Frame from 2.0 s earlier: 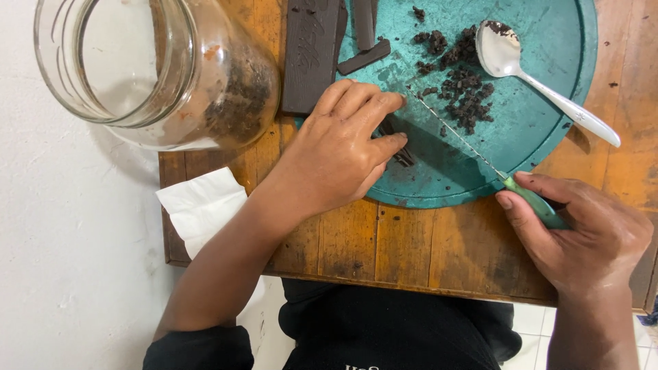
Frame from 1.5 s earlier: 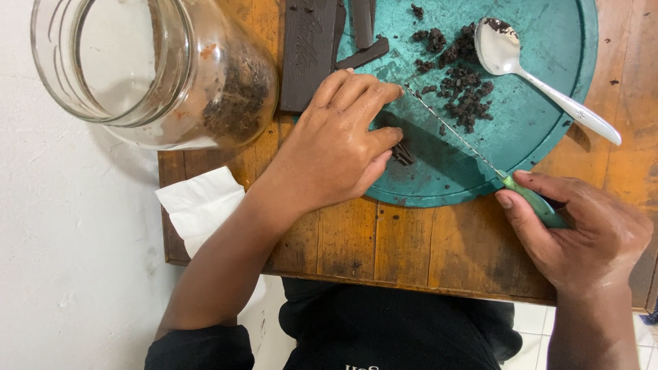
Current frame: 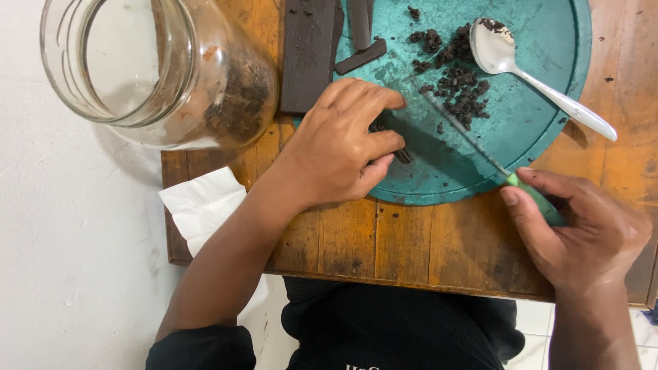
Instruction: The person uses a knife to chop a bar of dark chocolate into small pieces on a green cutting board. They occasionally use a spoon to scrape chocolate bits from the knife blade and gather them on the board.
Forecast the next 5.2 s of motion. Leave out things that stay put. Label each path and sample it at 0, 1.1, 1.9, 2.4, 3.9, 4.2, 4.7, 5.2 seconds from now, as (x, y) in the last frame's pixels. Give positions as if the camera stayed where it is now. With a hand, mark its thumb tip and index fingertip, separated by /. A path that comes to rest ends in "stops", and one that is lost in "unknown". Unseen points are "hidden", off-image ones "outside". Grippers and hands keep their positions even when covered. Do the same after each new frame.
green-handled knife: (496, 165) (507, 151) (499, 162) (483, 183) (482, 196) (470, 210) (485, 207) (448, 211)
bunch of thin chocolate sticks: (396, 147) (393, 143) (391, 144) (383, 145) (363, 156) (361, 155) (364, 158) (374, 148)
long thin chocolate sliver: hidden hidden hidden (397, 153) (387, 118) (377, 128) stops
left hand: (388, 149)/(395, 146) (392, 153)/(397, 151) (390, 147)/(388, 137) (378, 142)/(370, 140) (357, 161)/(344, 163) (357, 161)/(340, 165) (355, 164)/(342, 166) (363, 177)/(360, 171)
right hand: (511, 185)/(530, 175) (526, 175)/(546, 165) (517, 187)/(533, 175) (501, 210)/(517, 196) (498, 231)/(520, 212) (488, 247)/(507, 221) (501, 241)/(522, 224) (468, 240)/(478, 226)

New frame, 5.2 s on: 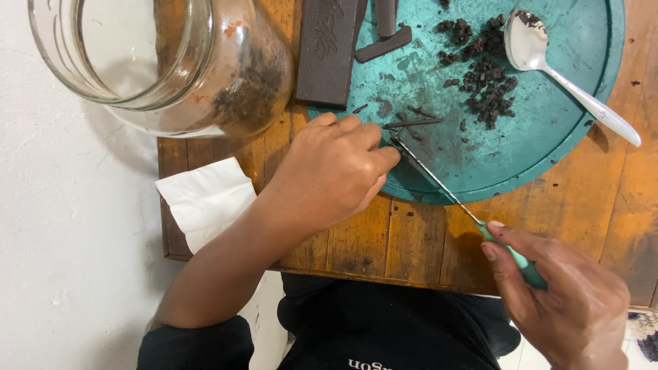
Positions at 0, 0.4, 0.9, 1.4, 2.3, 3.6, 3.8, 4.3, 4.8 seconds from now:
green-handled knife: (468, 212) (467, 213) (472, 216) (469, 197) (475, 198) (466, 204) (456, 193) (458, 200) (453, 197)
left hand: (380, 172)/(378, 167) (377, 163)/(370, 174) (379, 161)/(380, 166) (370, 156)/(374, 172) (381, 157)/(394, 146) (383, 178)/(385, 156) (379, 172)/(390, 150) (375, 161)/(370, 171) (371, 160)/(371, 167)
right hand: (488, 243)/(499, 228) (487, 245)/(495, 228) (490, 252)/(501, 238) (490, 225)/(495, 213) (499, 223)/(506, 212) (488, 228)/(494, 217) (476, 218)/(483, 205) (478, 231)/(487, 213) (473, 226)/(481, 209)

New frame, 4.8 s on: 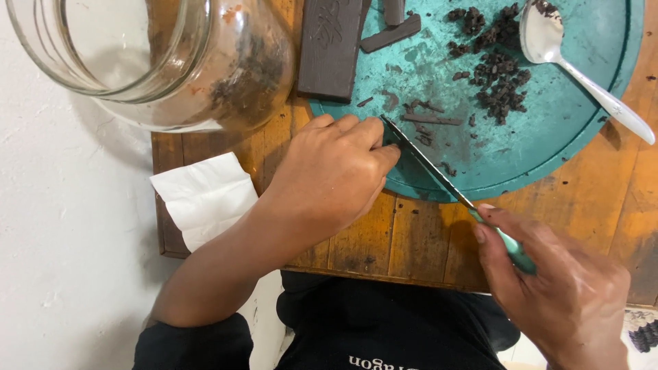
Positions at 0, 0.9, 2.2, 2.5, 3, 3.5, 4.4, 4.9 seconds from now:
left hand: (376, 157)/(375, 165) (373, 152)/(367, 163) (385, 159)/(378, 161) (387, 159)/(375, 161) (388, 159)/(373, 161) (387, 161)/(367, 162) (399, 151)/(382, 147) (393, 153)/(383, 147)
right hand: (480, 226)/(489, 208) (486, 215)/(495, 201) (480, 224)/(485, 214) (477, 214)/(484, 204) (471, 215)/(477, 203) (476, 213)/(482, 204) (487, 219)/(497, 211) (475, 227)/(483, 214)

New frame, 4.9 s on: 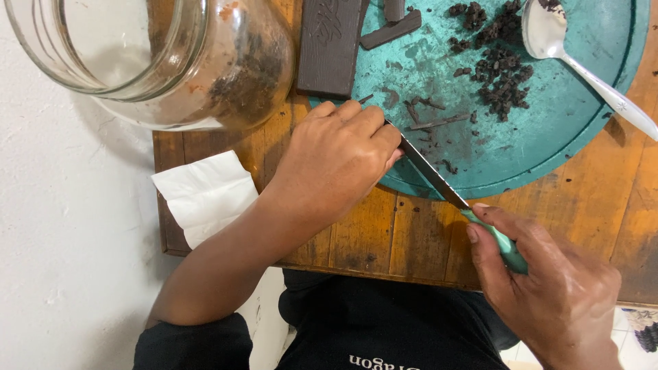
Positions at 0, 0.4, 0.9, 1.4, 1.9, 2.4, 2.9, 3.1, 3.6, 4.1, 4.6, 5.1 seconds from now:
green-handled knife: (454, 197) (453, 195) (451, 191) (461, 177) (498, 193) (502, 197) (469, 201) (500, 197) (499, 207) (541, 192) (524, 192) (523, 181)
long thin chocolate sliver: (440, 122) (440, 122) (440, 122) (440, 122) (440, 122) (440, 122) (440, 122) (440, 122) (440, 122) (418, 126) (401, 153) (406, 154)
small clump of chopped chocolate bits: hidden hidden hidden hidden (445, 160) (445, 160) (445, 160) (455, 157) (455, 172) (497, 144) (484, 140) (484, 140)
left hand: (394, 149)/(384, 143) (374, 155)/(370, 162) (377, 157)/(373, 162) (386, 153)/(374, 165) (407, 162)/(388, 168) (391, 174)/(366, 170) (386, 121)/(394, 107) (403, 119)/(407, 101) (426, 121)/(414, 119) (397, 122)/(388, 123) (385, 137)/(389, 135) (393, 134)/(390, 133)
right hand: (477, 224)/(485, 210) (474, 224)/(483, 209) (473, 220)/(484, 206) (478, 209)/(492, 200) (523, 220)/(539, 211) (522, 233)/(544, 218) (491, 243)/(510, 230) (515, 236)/(540, 231) (521, 248)/(541, 240) (555, 232)/(590, 221) (545, 223)/(573, 215) (540, 216)/(570, 206)

